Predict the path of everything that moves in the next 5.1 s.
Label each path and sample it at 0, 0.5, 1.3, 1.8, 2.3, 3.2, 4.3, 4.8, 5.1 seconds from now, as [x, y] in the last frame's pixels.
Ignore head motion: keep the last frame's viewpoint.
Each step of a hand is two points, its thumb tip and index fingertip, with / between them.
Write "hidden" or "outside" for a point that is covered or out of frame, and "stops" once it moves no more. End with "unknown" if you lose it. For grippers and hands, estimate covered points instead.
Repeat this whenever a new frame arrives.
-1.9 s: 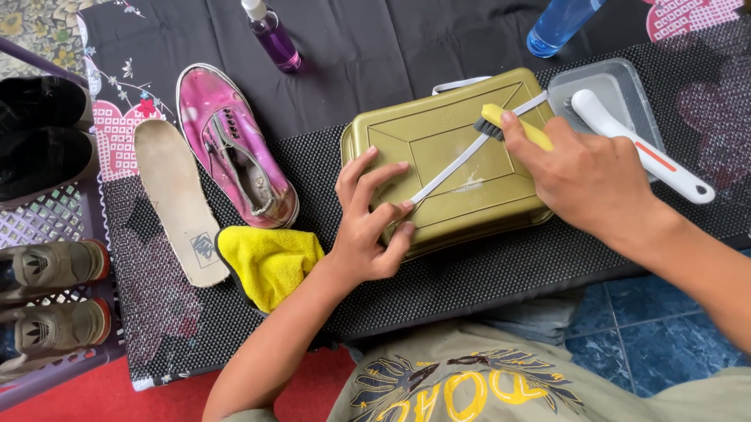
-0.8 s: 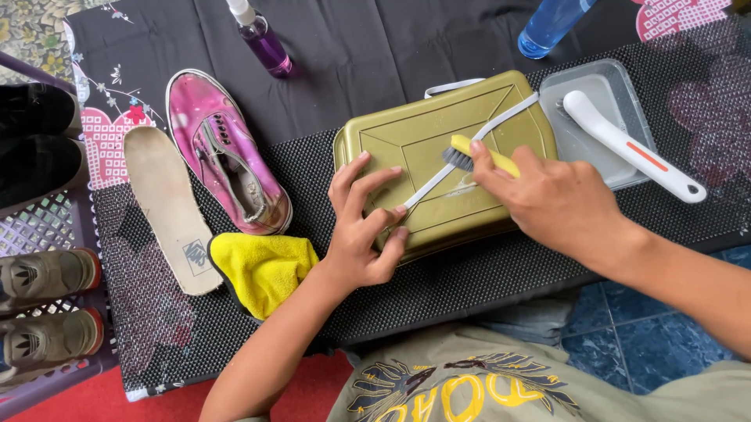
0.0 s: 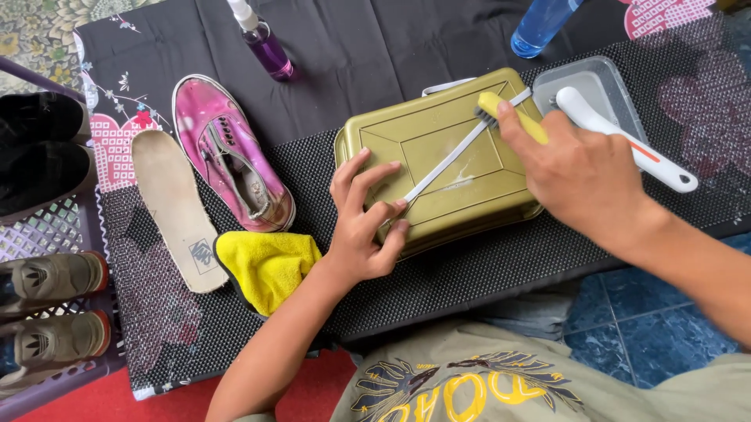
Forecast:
yellow scrub brush: [514, 117] [448, 191] [480, 159] [510, 131] [484, 148] [460, 180] [511, 126] [450, 189] [451, 181]
right hand: [538, 142]/[504, 100] [478, 210]/[439, 180] [509, 174]/[475, 145] [535, 149]/[504, 116] [515, 169]/[475, 126] [490, 196]/[455, 168] [535, 146]/[507, 112] [470, 205]/[442, 175] [477, 194]/[447, 168]

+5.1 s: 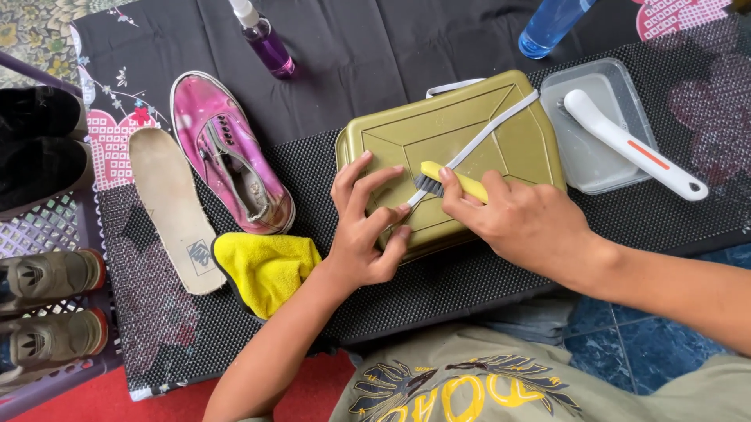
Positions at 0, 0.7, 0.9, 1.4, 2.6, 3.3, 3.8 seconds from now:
yellow scrub brush: [454, 182] [495, 143] [507, 127] [623, 138] [589, 143] stops
right hand: [480, 195]/[450, 168] [521, 166]/[490, 128] [531, 150]/[504, 110] [625, 156]/[635, 125] [599, 161]/[600, 137] stops

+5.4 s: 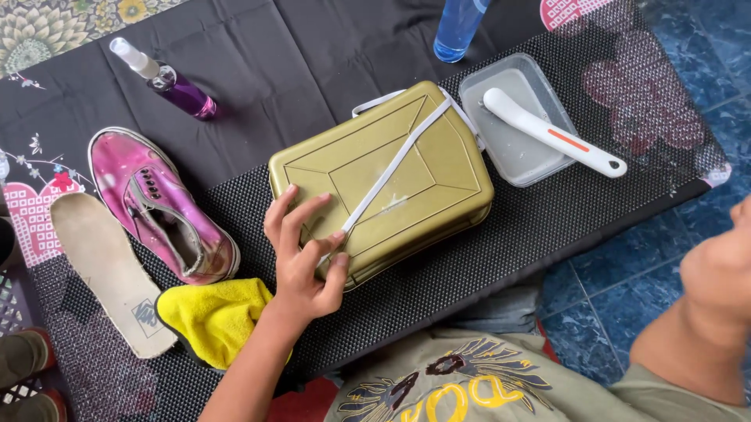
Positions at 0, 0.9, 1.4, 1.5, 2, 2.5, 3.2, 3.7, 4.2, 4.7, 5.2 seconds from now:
yellow scrub brush: hidden [526, 160] [382, 208] [372, 214] [389, 198] [420, 157] [387, 212] [409, 179] [428, 152] [424, 121] [409, 141]
white shoelace: [405, 150] [396, 161] [396, 158] [396, 159] [398, 154] [385, 176] [398, 157] [399, 157] [389, 171] [395, 163] [395, 171]

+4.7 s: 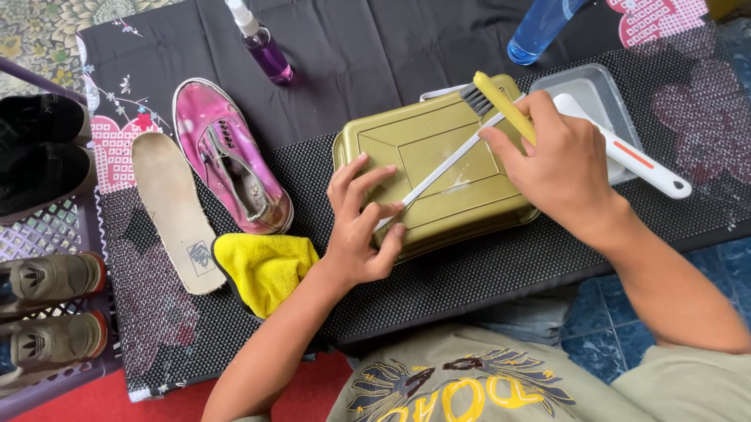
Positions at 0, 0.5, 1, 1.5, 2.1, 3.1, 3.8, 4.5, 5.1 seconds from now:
yellow scrub brush: [505, 107] [483, 125] [490, 107] [495, 98] [502, 85] [634, 125] [591, 149] stops
white shoelace: [468, 143] [465, 151] [469, 140] [468, 139] [470, 136] [477, 135] [487, 128] stops
right hand: [489, 134]/[518, 117] [484, 140]/[498, 115] [494, 123]/[509, 96] [500, 115]/[517, 89] [503, 99]/[526, 95] [629, 146]/[645, 107] [596, 168]/[604, 140] stops

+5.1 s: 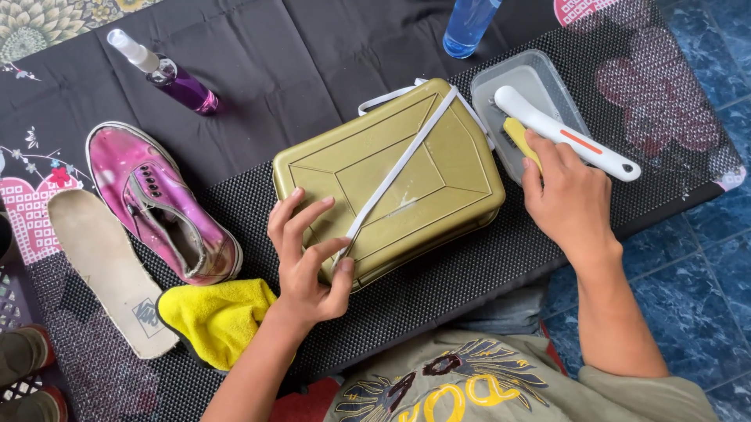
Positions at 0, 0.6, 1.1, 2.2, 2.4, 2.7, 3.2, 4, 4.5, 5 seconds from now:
yellow scrub brush: [523, 143] [532, 144] [665, 128] [384, 215] [387, 212] [402, 190] [422, 160] [408, 189] [435, 155] [381, 226]
white shoelace: [415, 143] [413, 144] [413, 146] [398, 157] [401, 156] [400, 157] [389, 171] [398, 159] [391, 169] [397, 159]
right hand: [533, 162]/[535, 132] [541, 161]/[541, 132] [643, 171]/[674, 122] [414, 230]/[368, 198] [418, 221]/[374, 198] [431, 195]/[394, 174] [450, 175]/[407, 144] [436, 200]/[396, 173] [459, 171]/[425, 140] [408, 234]/[364, 208]

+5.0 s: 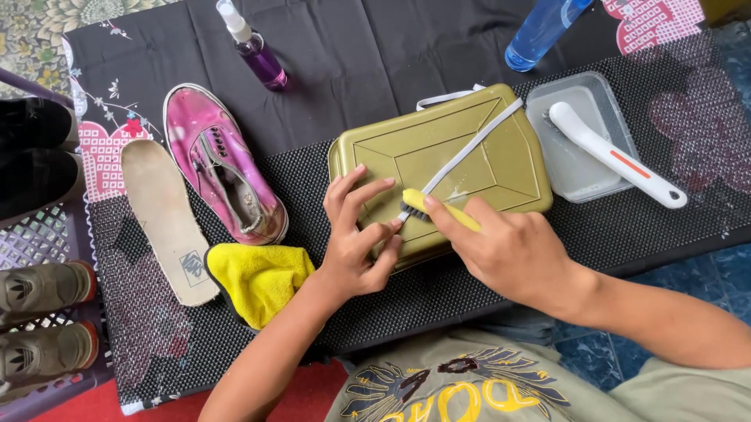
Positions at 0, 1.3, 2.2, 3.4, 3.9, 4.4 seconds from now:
yellow scrub brush: [440, 210] [507, 143] [479, 166] [454, 195] [489, 159] [479, 177]
white shoelace: [466, 149] [468, 150] [472, 146] [473, 148] [452, 166] [472, 149]
right hand: [464, 222]/[429, 189] [525, 163]/[498, 124] [505, 182]/[476, 151] [482, 207]/[452, 178] [511, 175]/[485, 145] [513, 195]/[469, 154]

